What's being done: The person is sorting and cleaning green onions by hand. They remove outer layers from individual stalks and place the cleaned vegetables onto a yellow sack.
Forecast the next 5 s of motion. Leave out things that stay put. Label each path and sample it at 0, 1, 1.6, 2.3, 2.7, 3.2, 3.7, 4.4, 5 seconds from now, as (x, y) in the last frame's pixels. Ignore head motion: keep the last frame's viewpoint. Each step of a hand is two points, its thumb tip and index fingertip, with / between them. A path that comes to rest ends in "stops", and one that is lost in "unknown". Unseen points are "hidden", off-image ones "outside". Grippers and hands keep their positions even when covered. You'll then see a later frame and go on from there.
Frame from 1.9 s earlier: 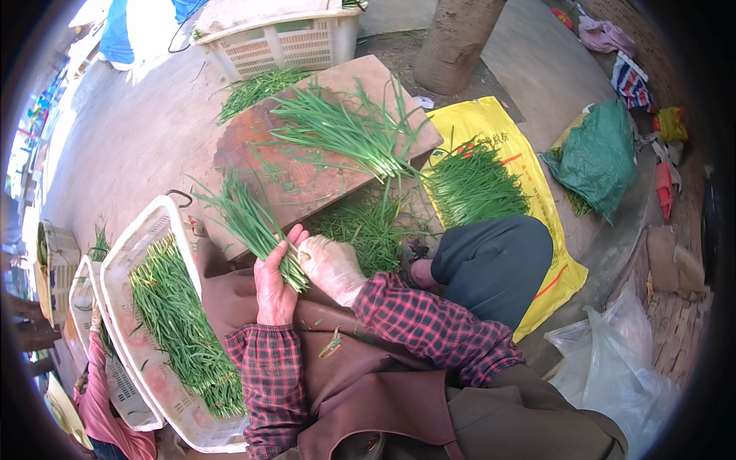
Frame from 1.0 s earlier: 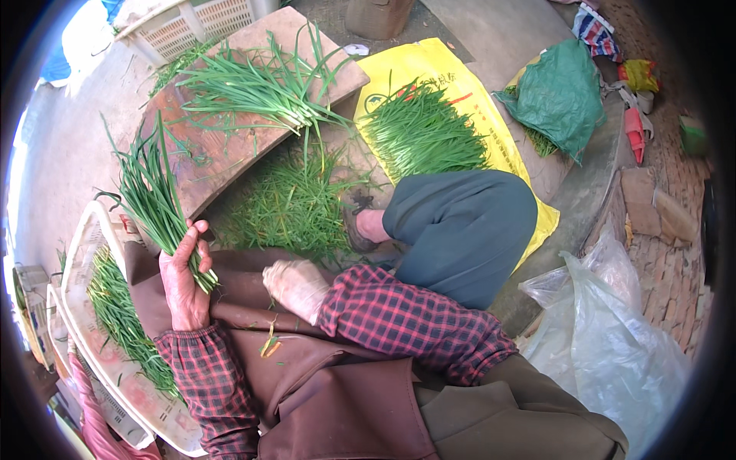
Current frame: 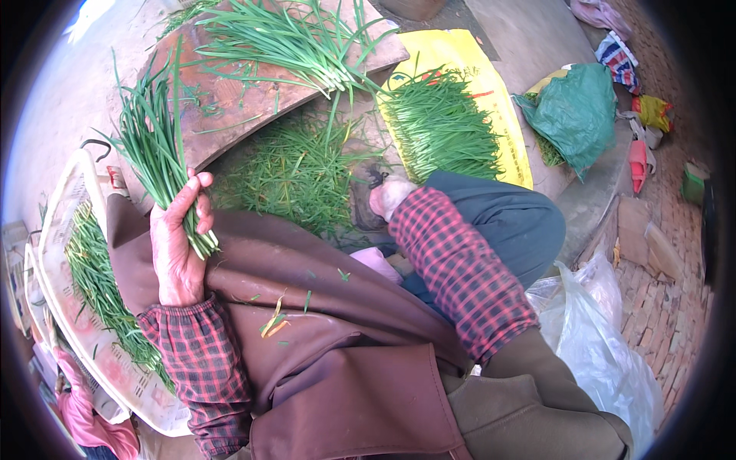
bunch of green onions: (159, 159) (332, 175) (272, 188) (252, 227) (202, 254) (226, 276) (243, 297) (179, 257) (294, 120)
left hand: (195, 180)/(195, 169) (271, 202)/(276, 198) (223, 273)/(206, 235) (216, 328)/(208, 286) (194, 348)/(171, 307) (205, 360)/(198, 326) (220, 360)/(219, 327) (212, 322)/(208, 305) (301, 258)/(240, 164)
right hand: (381, 193)/(381, 198) (451, 190)/(436, 186) (249, 280)/(227, 239) (230, 305)/(201, 261) (261, 275)/(238, 262) (274, 237)/(261, 207) (243, 280)/(247, 263) (274, 254)/(265, 210) (236, 180)/(225, 175)

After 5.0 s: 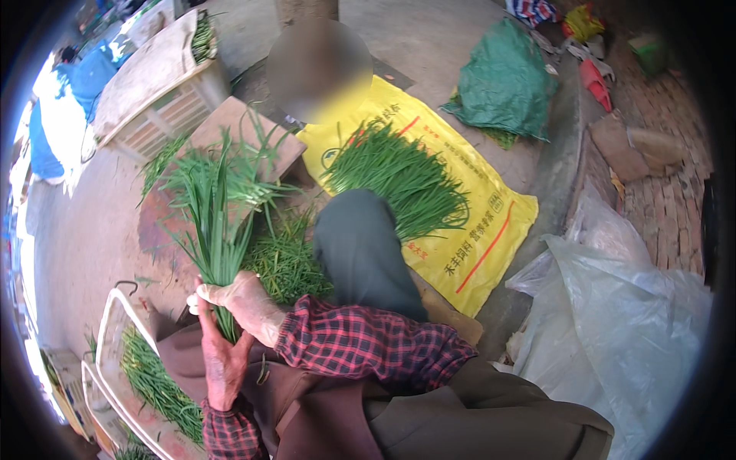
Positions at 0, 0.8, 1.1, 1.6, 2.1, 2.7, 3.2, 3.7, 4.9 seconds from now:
bunch of green onions: (219, 247) (424, 199) hidden hidden hidden hidden hidden hidden hidden
bunch of green onions: (241, 178) (241, 178) (241, 178) (241, 178) (221, 179) (183, 256) (181, 254) (180, 253) (115, 192)
left hand: (253, 324)/(197, 281) (205, 301)/(195, 287) (205, 302)/(194, 288) (209, 293)/(208, 284) (227, 266)/(234, 262) (210, 257)/(221, 256) (222, 254)/(226, 253) (227, 257)/(228, 255) (145, 212)/(127, 188)
right hand: (201, 289)/(197, 287) (422, 211)/(420, 211) (403, 196)/(405, 203) (388, 149)/(381, 142) (258, 211)/(268, 170) (225, 214)/(233, 210) (251, 191)/(255, 193) (239, 264)/(237, 260) (148, 226)/(140, 214)

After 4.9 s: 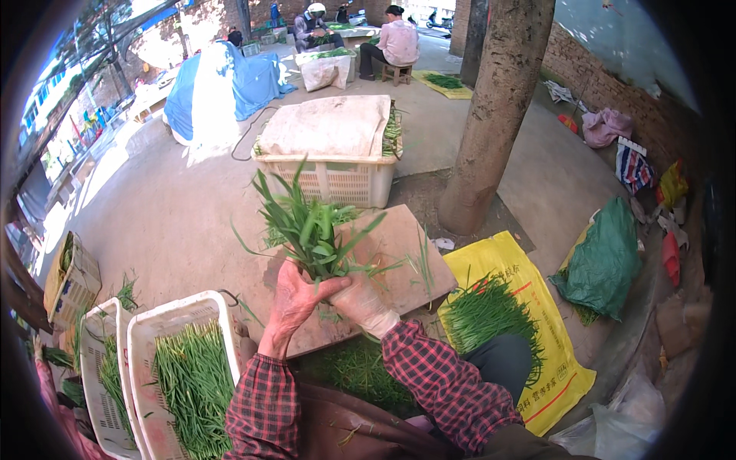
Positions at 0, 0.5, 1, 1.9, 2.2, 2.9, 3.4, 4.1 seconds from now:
bunch of green onions: (308, 236) (311, 263) (285, 334) (278, 356) (253, 342) (245, 349) (270, 357) (278, 358)
left hand: (350, 282)/(329, 245) (329, 283)/(324, 275) (252, 301)/(258, 304) (242, 319)/(247, 321) (217, 314)/(223, 312) (207, 327)/(216, 326) (232, 330)/(241, 329) (235, 333)/(242, 331)
right hand: (321, 284)/(314, 268) (311, 314)/(320, 291) (351, 345)/(341, 344) (349, 378)/(348, 379) (396, 353)/(389, 355) (381, 360)/(379, 359) (359, 352)/(354, 352) (343, 371)/(346, 361)

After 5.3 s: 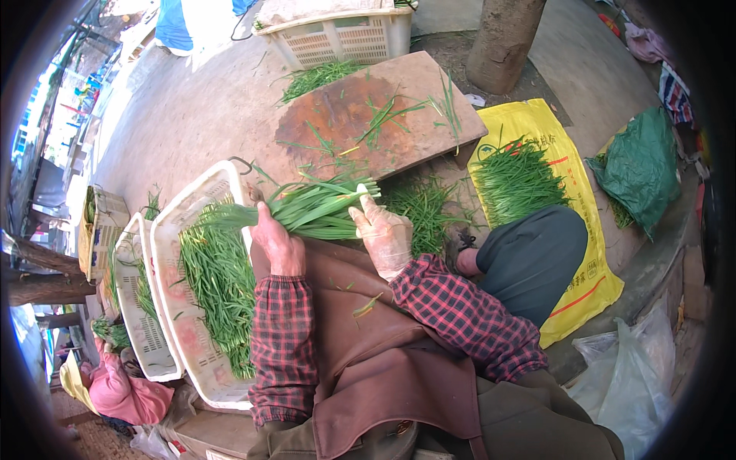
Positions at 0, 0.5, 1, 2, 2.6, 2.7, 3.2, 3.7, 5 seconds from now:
bunch of green onions: (297, 209) (298, 203) (292, 209) (318, 211) (302, 216) (307, 216) (300, 213) (282, 222) (272, 245)
left hand: (258, 204)/(262, 198) (259, 194)/(260, 185) (252, 190)/(264, 184) (266, 183)/(275, 191) (249, 185)/(258, 193) (252, 185)/(260, 194) (250, 189)/(258, 197) (231, 189)/(240, 201) (222, 190)/(238, 208)
right hand: (354, 214)/(360, 196) (364, 267)/(365, 265) (389, 200)/(395, 182) (450, 148)/(437, 137) (392, 212)/(388, 202) (378, 226)/(374, 213) (407, 200)/(395, 200) (385, 219)/(377, 199) (374, 234)/(361, 224)

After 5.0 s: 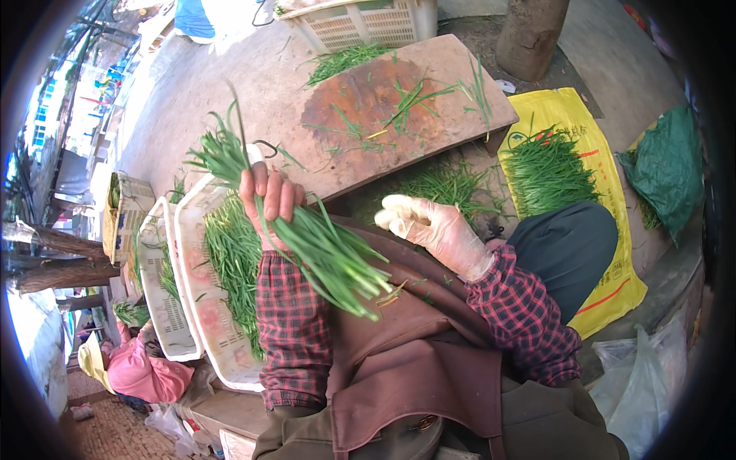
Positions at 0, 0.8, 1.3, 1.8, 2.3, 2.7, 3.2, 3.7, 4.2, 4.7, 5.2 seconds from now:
bunch of green onions: (293, 230) (417, 181) (401, 184) (394, 171) (387, 167) (387, 175) (371, 170) (358, 213) (374, 249) (348, 223) (357, 200)
left hand: (242, 175)/(258, 193) (354, 213)/(356, 192) (419, 258)/(421, 245) (420, 225)/(411, 218) (417, 222)/(411, 213) (392, 217)/(400, 210) (394, 209)/(395, 205) (372, 283)/(374, 265) (371, 330)/(368, 314) (344, 300)/(339, 283) (330, 282)/(319, 262)
right hand: (397, 220)/(385, 210) (425, 172)/(395, 176) (410, 194)/(390, 188) (423, 188)/(430, 170) (396, 209)/(398, 202) (414, 214)/(412, 205) (428, 218)/(424, 210) (457, 189)/(457, 172) (393, 262)/(391, 255) (443, 226)/(437, 222) (400, 223)/(393, 233)

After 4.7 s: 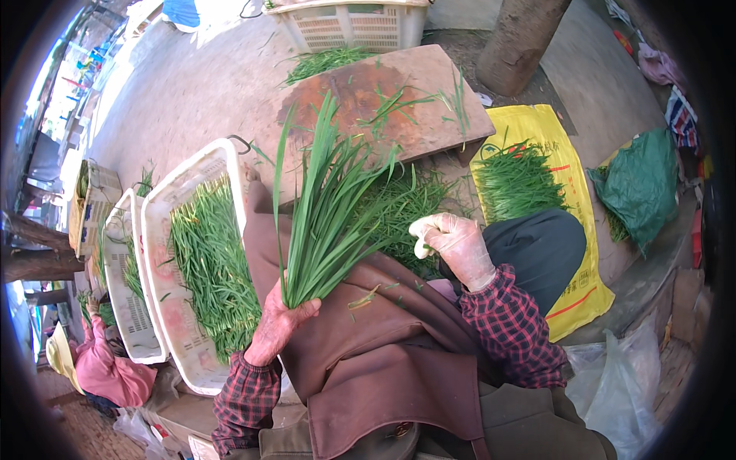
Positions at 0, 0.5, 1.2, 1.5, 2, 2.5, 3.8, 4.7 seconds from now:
bunch of green onions: (324, 224) (335, 201) (326, 247) (327, 258) (338, 284) (347, 300) (339, 298) (261, 229)
left hand: (318, 303)/(313, 285) (303, 284)/(293, 263) (264, 280)/(281, 249) (260, 295)/(272, 273) (274, 302)/(295, 293) (275, 310)/(284, 308) (264, 315)/(266, 308) (281, 288)/(278, 283)
right hand: (420, 232)/(414, 228) (378, 227)/(370, 237) (377, 282)/(372, 276) (416, 241)/(410, 227) (397, 266)/(391, 257) (398, 225)/(399, 218) (451, 148)/(445, 152) (438, 161)/(440, 168)

